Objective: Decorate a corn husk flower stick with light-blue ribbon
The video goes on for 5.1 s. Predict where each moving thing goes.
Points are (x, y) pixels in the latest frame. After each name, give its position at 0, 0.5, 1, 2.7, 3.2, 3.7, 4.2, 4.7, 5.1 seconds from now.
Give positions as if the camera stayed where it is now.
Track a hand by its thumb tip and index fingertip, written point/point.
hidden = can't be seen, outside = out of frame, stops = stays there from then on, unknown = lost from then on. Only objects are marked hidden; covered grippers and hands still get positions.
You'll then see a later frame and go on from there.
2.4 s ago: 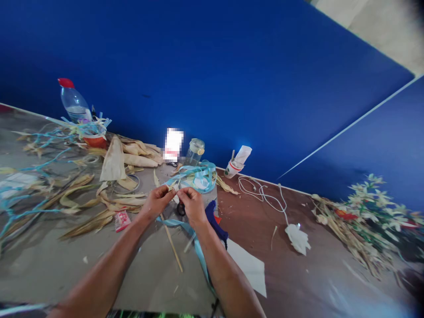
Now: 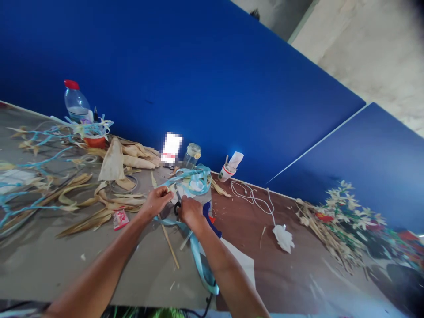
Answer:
black-handled scissors: (180, 202) (191, 194) (189, 196) (195, 194) (194, 194) (189, 196) (177, 201) stops
long light-blue ribbon: (190, 234) (191, 233) hidden hidden hidden (191, 233) (192, 246) (192, 249) (193, 252)
right hand: (180, 208)/(183, 203) (191, 201)/(189, 197) (190, 200)/(183, 196) (187, 197)/(192, 190) (186, 197)/(192, 189) (181, 202)/(185, 194) (170, 211)/(171, 204) stops

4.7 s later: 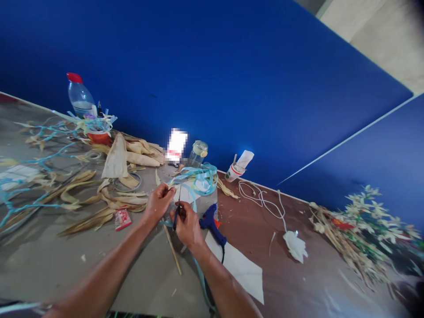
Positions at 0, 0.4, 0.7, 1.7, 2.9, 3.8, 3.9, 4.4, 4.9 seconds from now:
long light-blue ribbon: (195, 256) (196, 259) (196, 259) (197, 260) (198, 265) stops

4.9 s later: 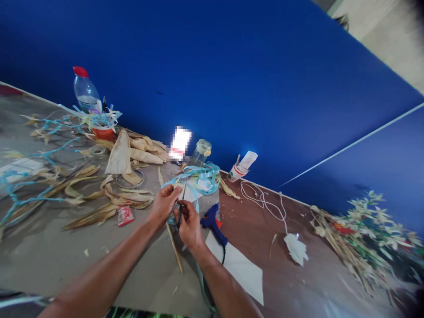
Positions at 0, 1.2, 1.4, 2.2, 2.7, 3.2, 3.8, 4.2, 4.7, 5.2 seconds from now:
small corn husk flower: (180, 186) (185, 190) (186, 191) (188, 192) (176, 185) (172, 183) stops
black-handled scissors: (182, 203) (206, 195) (205, 196) (205, 196) (193, 202) (184, 207) stops
long light-blue ribbon: (199, 266) (198, 248) stops
right hand: (176, 211)/(177, 204) (196, 197)/(203, 192) (194, 199)/(201, 193) (194, 199)/(202, 193) (185, 210)/(189, 200) (180, 216)/(178, 211) stops

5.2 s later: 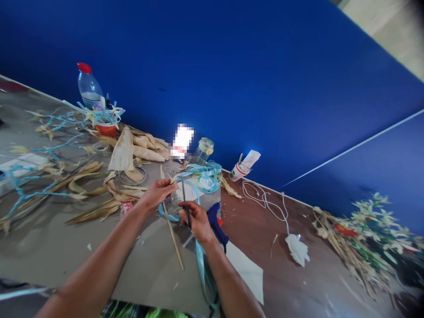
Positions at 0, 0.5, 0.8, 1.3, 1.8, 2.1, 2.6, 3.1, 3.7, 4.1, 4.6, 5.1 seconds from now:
small corn husk flower: (174, 180) (173, 177) (174, 179) (174, 181) (179, 184) (181, 183) (178, 182) (181, 184) (164, 171) stops
black-handled scissors: (185, 204) (192, 199) (194, 197) (190, 198) (193, 202) stops
thin wooden stick: (173, 238) (173, 238) (173, 238) (173, 238) (173, 238) (173, 238) (173, 238) (173, 238) (173, 238) (173, 238) (177, 237) (201, 244)
long light-blue ribbon: (199, 245) (199, 237) (199, 237) (199, 236) (198, 237) (200, 237) (201, 236) (202, 236) (200, 235) (199, 234) (202, 231) (199, 249)
left hand: (180, 186)/(175, 191) (181, 184)/(177, 185) (181, 184)/(178, 186) (183, 184)/(178, 187) (185, 185)/(181, 189) (188, 188)/(184, 190) (185, 184)/(179, 190) (189, 188)/(185, 192) (173, 175)/(167, 181) (170, 174)/(165, 181) (174, 176)/(167, 184) (172, 176)/(167, 184)
right hand: (179, 211)/(179, 207) (184, 203)/(187, 200) (191, 205)/(195, 199) (192, 200)/(193, 202) (184, 187)/(184, 189) (188, 186)/(187, 190) (191, 189)/(190, 189) (198, 186)/(196, 189) (197, 191)/(193, 192) (192, 194)/(189, 195) (172, 225)/(174, 227) (192, 243)/(185, 226)

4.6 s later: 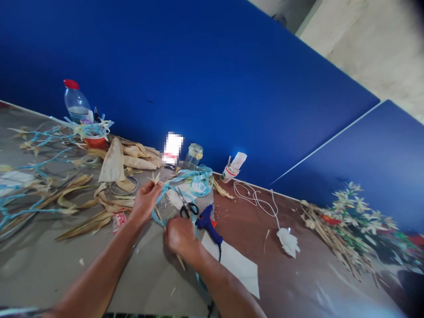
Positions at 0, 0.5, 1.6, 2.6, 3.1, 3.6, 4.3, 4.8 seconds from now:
small corn husk flower: (156, 179) (155, 179) (164, 182) (170, 187) (168, 184) (169, 186) stops
thin wooden stick: (172, 241) (194, 244) (181, 212) (182, 212) (183, 212) (184, 214) stops
long light-blue ribbon: (195, 232) (194, 249) (184, 240) (184, 238) (184, 237) (184, 237) (185, 235) (185, 234)
left hand: (166, 182)/(160, 190) (164, 182)/(159, 190) (170, 186)/(169, 191) (172, 190)/(172, 196) (173, 188)/(171, 193) (174, 188)/(173, 193) (175, 190)/(173, 195) (178, 192)/(176, 194)
right hand: (166, 231)/(169, 232) (186, 245)/(179, 229) (174, 191)/(174, 187) unknown

